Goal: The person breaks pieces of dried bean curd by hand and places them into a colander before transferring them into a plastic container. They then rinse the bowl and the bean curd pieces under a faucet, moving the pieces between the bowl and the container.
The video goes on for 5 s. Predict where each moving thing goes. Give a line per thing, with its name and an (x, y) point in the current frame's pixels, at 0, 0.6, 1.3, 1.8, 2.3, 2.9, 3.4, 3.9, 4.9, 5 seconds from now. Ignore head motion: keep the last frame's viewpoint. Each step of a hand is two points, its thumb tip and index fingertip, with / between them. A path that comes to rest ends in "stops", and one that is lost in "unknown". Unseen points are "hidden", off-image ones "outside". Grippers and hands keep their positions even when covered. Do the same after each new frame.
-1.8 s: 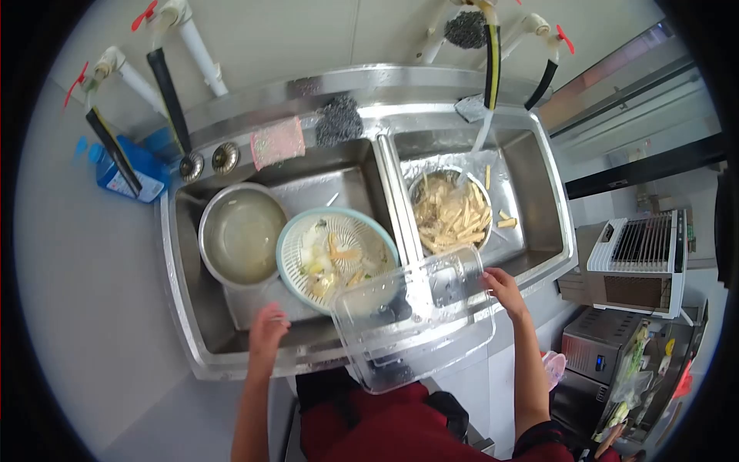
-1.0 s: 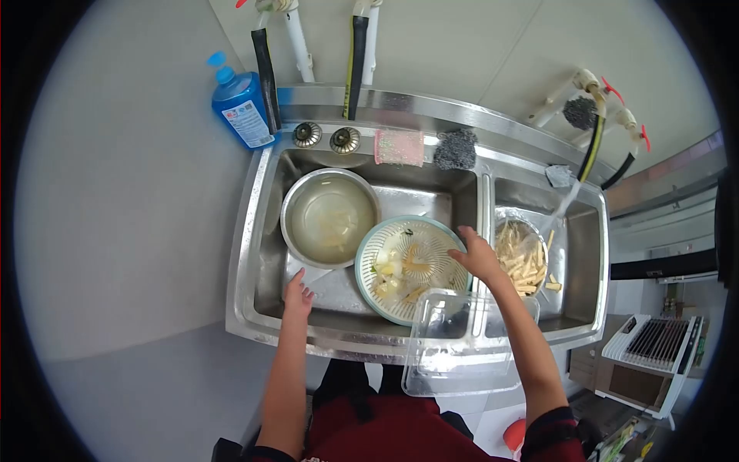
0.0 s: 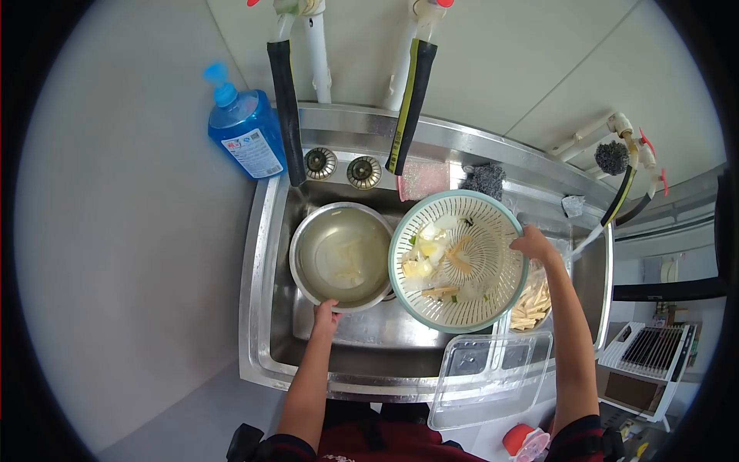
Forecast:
light blue plastic colander: (458, 261) (487, 255) (397, 273) (382, 268) (359, 256) (332, 233) stops
large steel basin: (343, 256) (343, 280) (322, 285) (319, 275) (305, 251) (326, 270) (361, 245) (353, 260) (362, 289) (359, 297)
left hand: (335, 300)/(332, 293) (333, 333)/(329, 322) (311, 343)/(305, 328) (302, 328)/(288, 312) (275, 304)/(254, 280) (291, 320)/(265, 297) (347, 309)/(345, 301) (349, 323)/(340, 310) (343, 339)/(350, 329) (346, 343)/(352, 335)
right hand: (514, 244)/(515, 242) (544, 246)/(545, 245) (435, 271)/(435, 267) (412, 280)/(410, 277) (394, 278)/(392, 274) (445, 147)/(464, 109) outside (311, 288)/(315, 299) (418, 301)/(425, 294) (471, 194)/(500, 175)

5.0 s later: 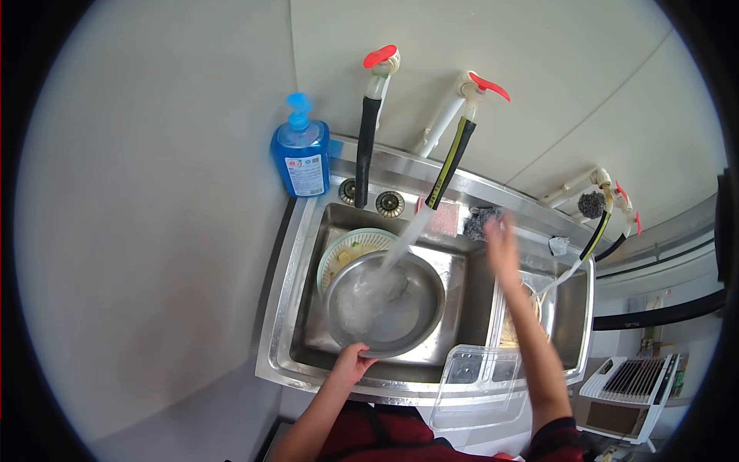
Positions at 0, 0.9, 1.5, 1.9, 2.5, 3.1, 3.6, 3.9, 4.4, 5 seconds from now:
large steel basin: (385, 304) (365, 294) (378, 285) (560, 386) outside outside hidden hidden hidden hidden
left hand: (365, 345)/(369, 339) (306, 321)/(287, 297) (341, 359)/(329, 338) (492, 421)/(491, 391) outside outside unknown
right hand: (483, 227)/(502, 215) (483, 81)/(484, 71) (479, 318)/(493, 282) (545, 442)/(544, 427) outside outside unknown

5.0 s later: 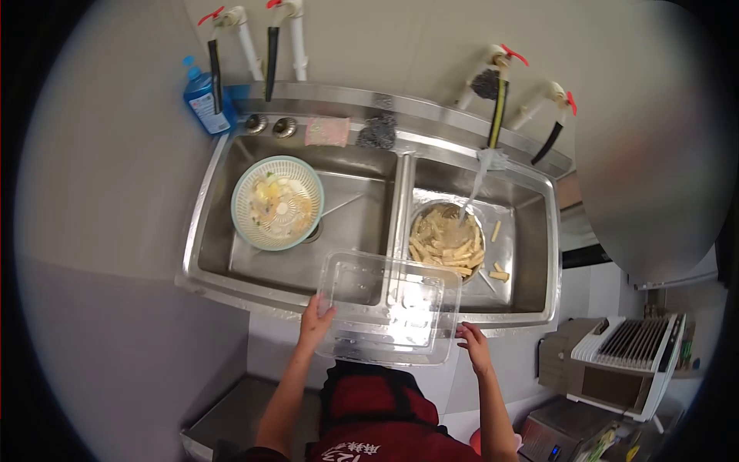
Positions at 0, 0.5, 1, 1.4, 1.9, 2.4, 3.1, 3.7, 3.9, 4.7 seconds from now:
clear plastic container: (388, 308) (370, 306) stops
handful of bean curd sticks: hidden hidden (427, 265) (427, 265) (443, 260) (442, 260) (436, 248) (464, 242) (473, 239) (364, 307)
left hand: (329, 307)/(322, 294) (309, 300)/(303, 293) (471, 306)/(469, 297) (446, 264)/(430, 271) (436, 253)/(430, 254) (441, 251)/(435, 252) (436, 248)/(438, 248) (465, 239)/(467, 239) (474, 238)/(477, 239) (345, 319)/(331, 320)
right hand: (465, 330)/(462, 324) (440, 327)/(437, 318) (503, 269)/(502, 262) (452, 257)/(453, 243) (466, 239)/(465, 227) (463, 238)/(456, 236) (451, 238)/(447, 238) (478, 234)/(476, 233) (487, 237)/(485, 233) (428, 277)/(417, 268)

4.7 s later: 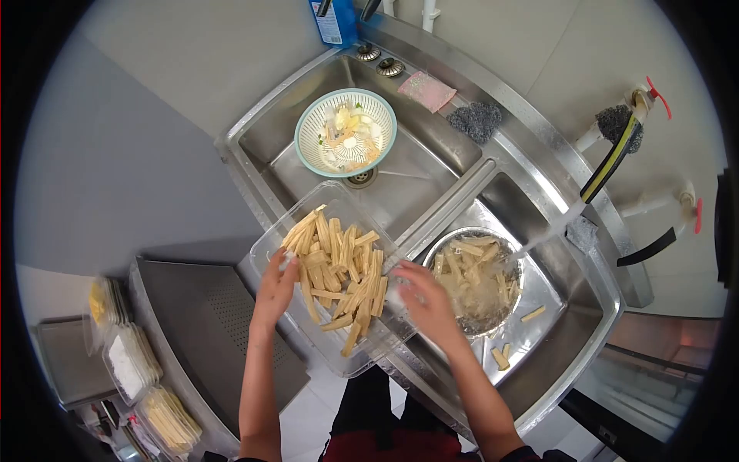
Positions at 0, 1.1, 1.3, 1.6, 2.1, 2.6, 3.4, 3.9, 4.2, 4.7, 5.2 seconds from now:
handful of bean curd sticks: (473, 275) (467, 278) (470, 283) (485, 285) (468, 325) (355, 291) (355, 291) (355, 291) (355, 291) hidden hidden
handful of bean curd sticks: hidden hidden hidden (473, 254) (473, 254) (473, 254) (466, 284) (463, 294) (477, 289) (382, 259) (333, 270)
left hand: (292, 260)/(288, 255) (456, 278)/(451, 280) (465, 279)/(463, 283) (484, 286)/(483, 287) (453, 323)/(445, 313) (319, 306)/(315, 289) (476, 266)/(462, 266) (458, 280)/(462, 283) (471, 286)/(475, 288) (363, 277)/(376, 268) (342, 278)/(341, 272)
right hand: (404, 290)/(401, 272) (483, 285)/(478, 283) (483, 283)/(473, 281) (494, 293)/(487, 291) (478, 330)/(475, 314) (416, 306)/(412, 286) (477, 282)/(480, 267) (477, 288)/(467, 292) (489, 290)/(479, 289) (403, 279)/(399, 270) (460, 307)/(455, 298)

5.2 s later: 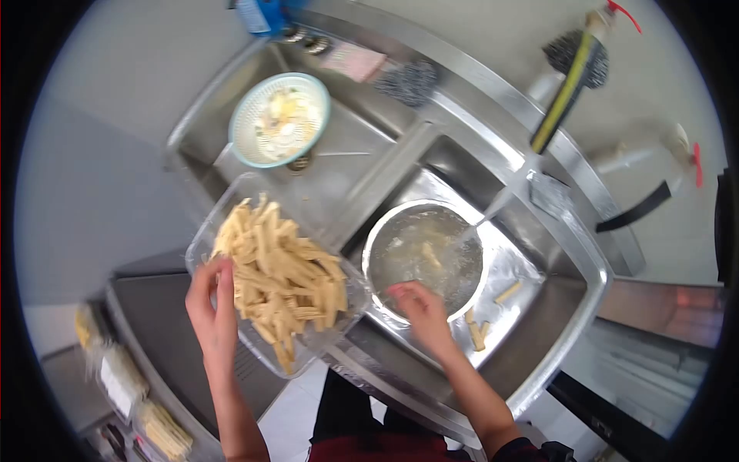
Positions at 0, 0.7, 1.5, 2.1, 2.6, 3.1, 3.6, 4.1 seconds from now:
small bunch of bean curd pieces: (430, 254) (427, 265) (425, 274) (264, 289) (262, 283) hidden hidden hidden
few short bean curd pieces: (478, 334) (478, 334) (478, 334) (478, 334) (478, 334) (478, 334) (496, 323) hidden
left hand: (236, 278)/(238, 271) (416, 271)/(408, 270) (415, 270)/(422, 274) (212, 297)/(242, 275) (229, 303)/(222, 281) (319, 356)/(324, 354) (484, 335)/(488, 320) (478, 314)/(481, 305)
right hand: (396, 296)/(391, 286) (423, 275)/(424, 264) (430, 270)/(422, 275) (292, 291)/(295, 276) (317, 311)/(313, 294) (385, 328)/(387, 315) (496, 321)/(505, 316) (512, 298)/(517, 292)

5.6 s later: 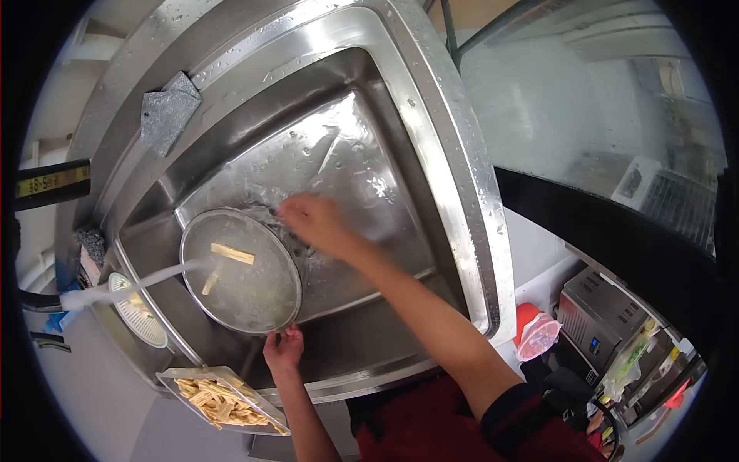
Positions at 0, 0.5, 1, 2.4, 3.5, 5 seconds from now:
smaller steel bowl: (240, 271) (240, 271) (243, 269) (243, 269) (242, 269) (205, 411)
small bunch of bean curd sticks: (229, 260) (229, 260) hidden (229, 315) (196, 424) (196, 419)
left hand: (268, 330)/(281, 321) (256, 335)/(254, 330) (263, 287)/(251, 279) (221, 314)/(231, 298) (199, 435)/(196, 427) (211, 450)/(205, 443)
right hand: (281, 225)/(283, 215) (255, 250)/(250, 231) (234, 270)/(235, 262) (228, 329)/(202, 319) (281, 287)/(303, 266) outside

